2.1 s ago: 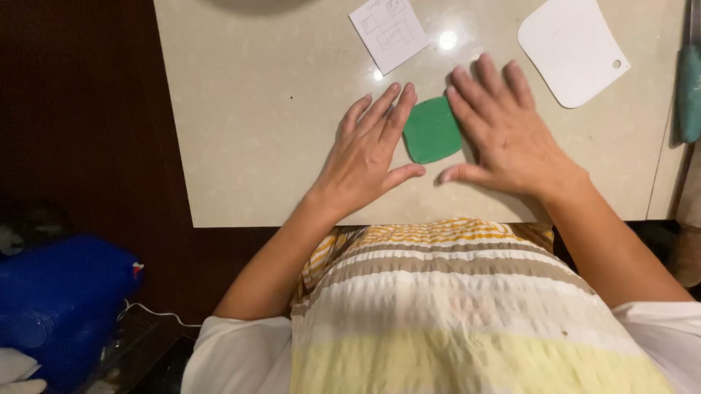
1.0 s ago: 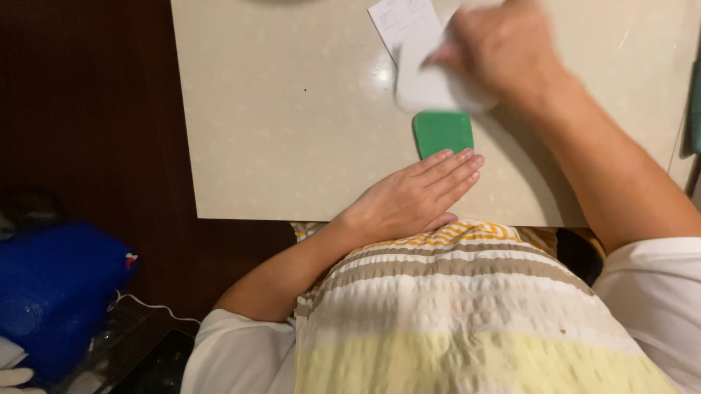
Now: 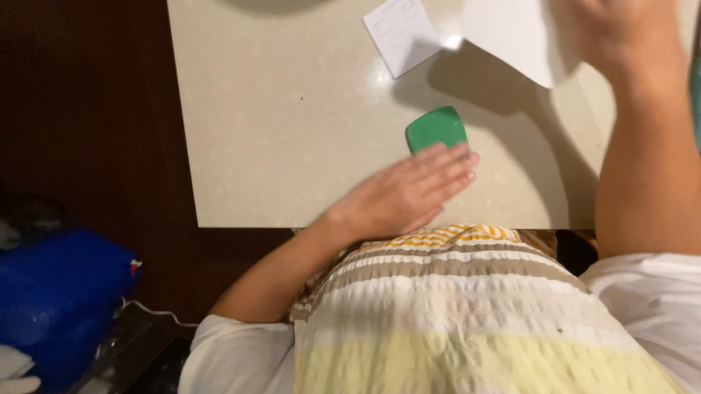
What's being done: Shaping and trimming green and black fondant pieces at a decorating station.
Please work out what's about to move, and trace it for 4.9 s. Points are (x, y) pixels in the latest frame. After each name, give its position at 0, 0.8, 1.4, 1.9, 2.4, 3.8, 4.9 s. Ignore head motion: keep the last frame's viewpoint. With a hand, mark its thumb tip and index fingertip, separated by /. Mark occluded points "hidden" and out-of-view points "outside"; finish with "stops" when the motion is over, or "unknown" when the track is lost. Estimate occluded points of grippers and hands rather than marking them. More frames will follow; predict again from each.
green fondant square: (436, 131) (433, 115) (438, 121) (437, 119) (435, 120) (441, 123) (436, 125)
white plastic scraper: (457, 87) (493, 75) (552, 61) (472, 91) (466, 92) (481, 119) (575, 129)
left hand: (441, 211)/(471, 168) (431, 193)/(436, 129) (430, 180)/(440, 121) (438, 176)/(452, 118) (438, 177)/(451, 119) (441, 179)/(456, 122) (410, 152)/(451, 100)

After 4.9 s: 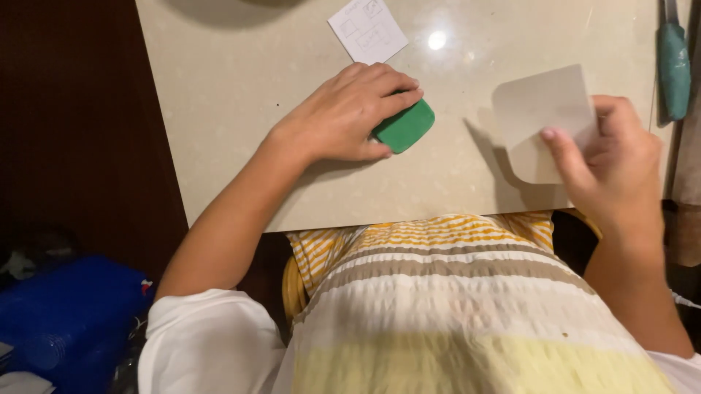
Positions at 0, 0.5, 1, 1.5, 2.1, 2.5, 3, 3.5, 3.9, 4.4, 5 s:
green fondant square: (405, 124) (417, 120) (420, 120) (417, 119) (420, 125) (411, 124) (413, 126) (416, 122) (419, 125) (423, 129) (407, 125)
white plastic scraper: (543, 120) (467, 89) (491, 73) (612, 62) (541, 87) (526, 95) (472, 96) (453, 109) (451, 117) (447, 123) (575, 126)
left hand: (383, 153)/(418, 98) (415, 185)/(414, 108) (427, 203)/(429, 129) (438, 205)/(453, 130) (413, 171)/(439, 96) (437, 173)/(393, 85) (423, 192)/(427, 126) (424, 185)/(431, 123) (423, 188)/(434, 127) (423, 191)/(436, 126) (416, 163)/(403, 83)
right hand: (553, 123)/(580, 107) (474, 97)/(489, 78) (479, 100)/(486, 80) (620, 84)/(627, 68) (545, 96)/(566, 86) (531, 102)/(553, 90) (476, 111)/(488, 89) (461, 123)/(470, 103) (462, 133)/(469, 114) (463, 143)/(463, 129) (597, 128)/(599, 114)

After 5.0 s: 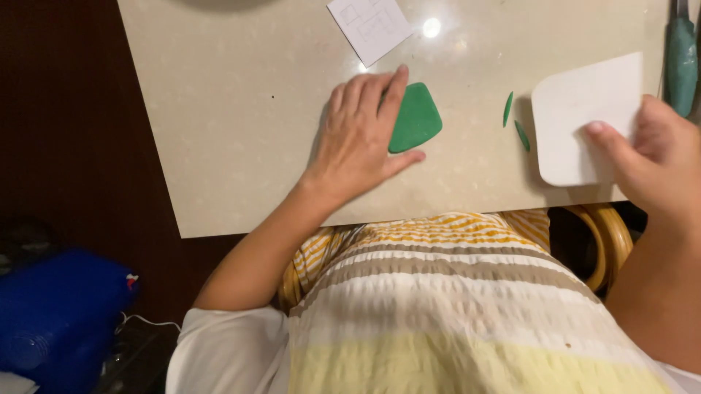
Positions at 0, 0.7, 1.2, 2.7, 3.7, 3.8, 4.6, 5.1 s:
green fondant square: (414, 117) (411, 120) (407, 116) (414, 116) (402, 158) (405, 153) (413, 141) (421, 141)
white plastic scraper: (586, 120) (434, 104) (444, 103) (487, 141) (499, 136) (481, 133) (463, 93) (446, 119)
left hand: (422, 157)/(411, 73) (409, 182)/(406, 114) (418, 192)/(428, 125) (420, 189)/(431, 122) (378, 189)/(403, 137) (389, 192)/(409, 147) (389, 175)/(393, 108) (411, 199)/(433, 145)
right hand: (609, 123)/(611, 108) (456, 119)/(463, 105) (458, 118)/(471, 102) (507, 151)/(524, 145) (509, 148)/(535, 148) (491, 142)/(510, 132) (475, 113)/(496, 106) (465, 131)/(477, 116)

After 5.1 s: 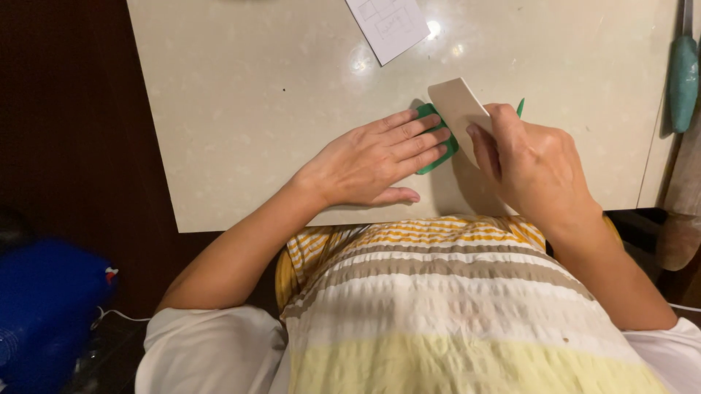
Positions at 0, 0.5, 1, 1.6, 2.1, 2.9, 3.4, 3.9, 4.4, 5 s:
green fondant square: (430, 139) (431, 141) (433, 141) (424, 136) (419, 118) (425, 121) (435, 116) (442, 113) (439, 114) (433, 114)
white plastic scraper: (461, 117) (459, 122) (445, 117) (608, 123) (600, 83) (602, 78) (602, 78) (601, 85) (496, 106) (473, 104)
left hand: (417, 198)/(442, 144) (415, 198)/(442, 147) (414, 200)/(445, 148) (398, 169)/(431, 103) (391, 166)/(410, 64) (399, 163)/(408, 90) (414, 166)/(423, 119) (424, 188)/(456, 128) stops
right hand: (476, 130)/(489, 116) (473, 136)/(486, 123) (471, 145)/(480, 140) (611, 133)/(617, 121) (597, 89)/(658, 47) (449, 164)/(456, 88) (562, 127)/(573, 115) (587, 119)/(659, 84) (498, 121)/(523, 96) (480, 122)/(495, 99)

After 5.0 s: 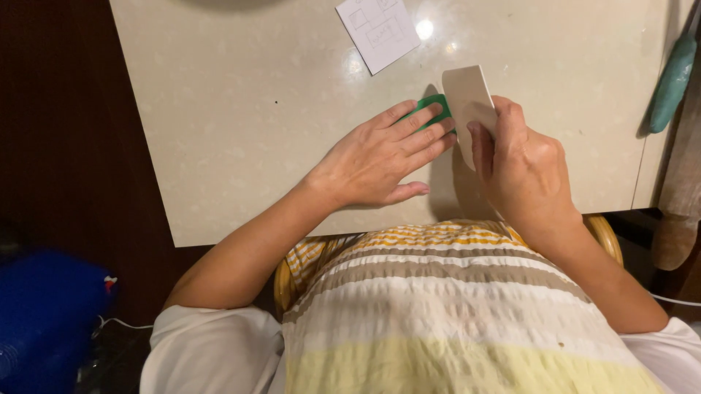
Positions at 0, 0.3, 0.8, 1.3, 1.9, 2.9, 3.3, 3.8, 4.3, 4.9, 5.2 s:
green fondant square: (429, 119) (430, 118) (425, 115) (431, 122) (440, 113) (440, 113) (440, 113) (460, 105) (456, 107) (440, 118) (439, 123)
white plastic scraper: (469, 109) (466, 108) (456, 110) (655, 105) (588, 108) (629, 75) (598, 128) (470, 56) (596, 34) (604, 52) (604, 52)
left hand: (424, 189)/(451, 133) (425, 190)/(451, 135) (424, 190)/(449, 134) (416, 155)/(433, 87) (382, 145)/(406, 66) (471, 124)/(486, 35) (570, 53)/(560, 60) (435, 155)/(435, 128) (463, 162)/(421, 76) (423, 156)/(420, 47) (420, 165)/(419, 50)
right hand: (476, 126)/(491, 103) (475, 125)/(489, 105) (469, 134)/(482, 134) (664, 116)/(651, 109) (469, 149)/(484, 86) (654, 81)/(640, 69) (633, 112)/(642, 94) (497, 58)/(501, 58) (629, 24)/(626, 21) (445, 155)/(446, 80) (440, 159)/(451, 83)

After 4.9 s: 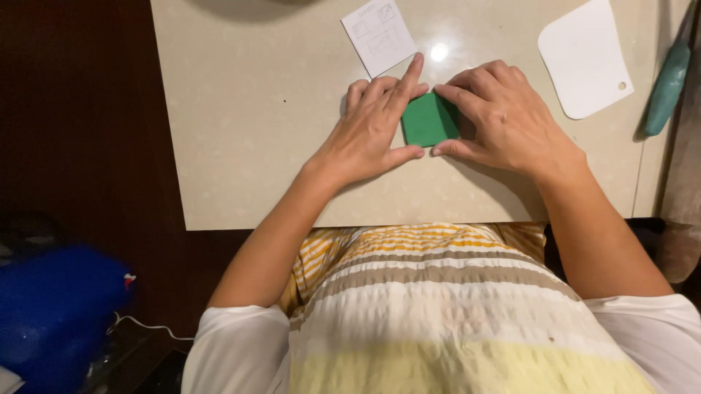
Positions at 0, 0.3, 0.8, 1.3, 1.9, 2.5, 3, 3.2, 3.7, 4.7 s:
green fondant square: (429, 119) (428, 124) (432, 132) (423, 134) (446, 112) (441, 126) (441, 123) (440, 125) (448, 123) (439, 122)
green fondant trimmings: (527, 135) (527, 135) (527, 135) (527, 135) (527, 135) (527, 135) (527, 135) (534, 136) (546, 137) (527, 161)
left hand: (419, 158)/(414, 55) (416, 167)/(413, 58) (405, 145)/(432, 66) (396, 161)/(403, 104) (404, 100)/(388, 48) (420, 170)/(428, 63) (432, 195)/(427, 106) (427, 189)/(424, 104) (448, 165)/(451, 74) (516, 122)/(546, 129)
right hand: (440, 158)/(440, 87) (435, 161)/(445, 90) (458, 144)/(457, 117) (426, 178)/(455, 116) (472, 104)/(452, 108) (449, 171)/(456, 91) (436, 188)/(462, 92) (440, 186)/(463, 90) (508, 147)/(536, 122) (542, 152)/(545, 142)

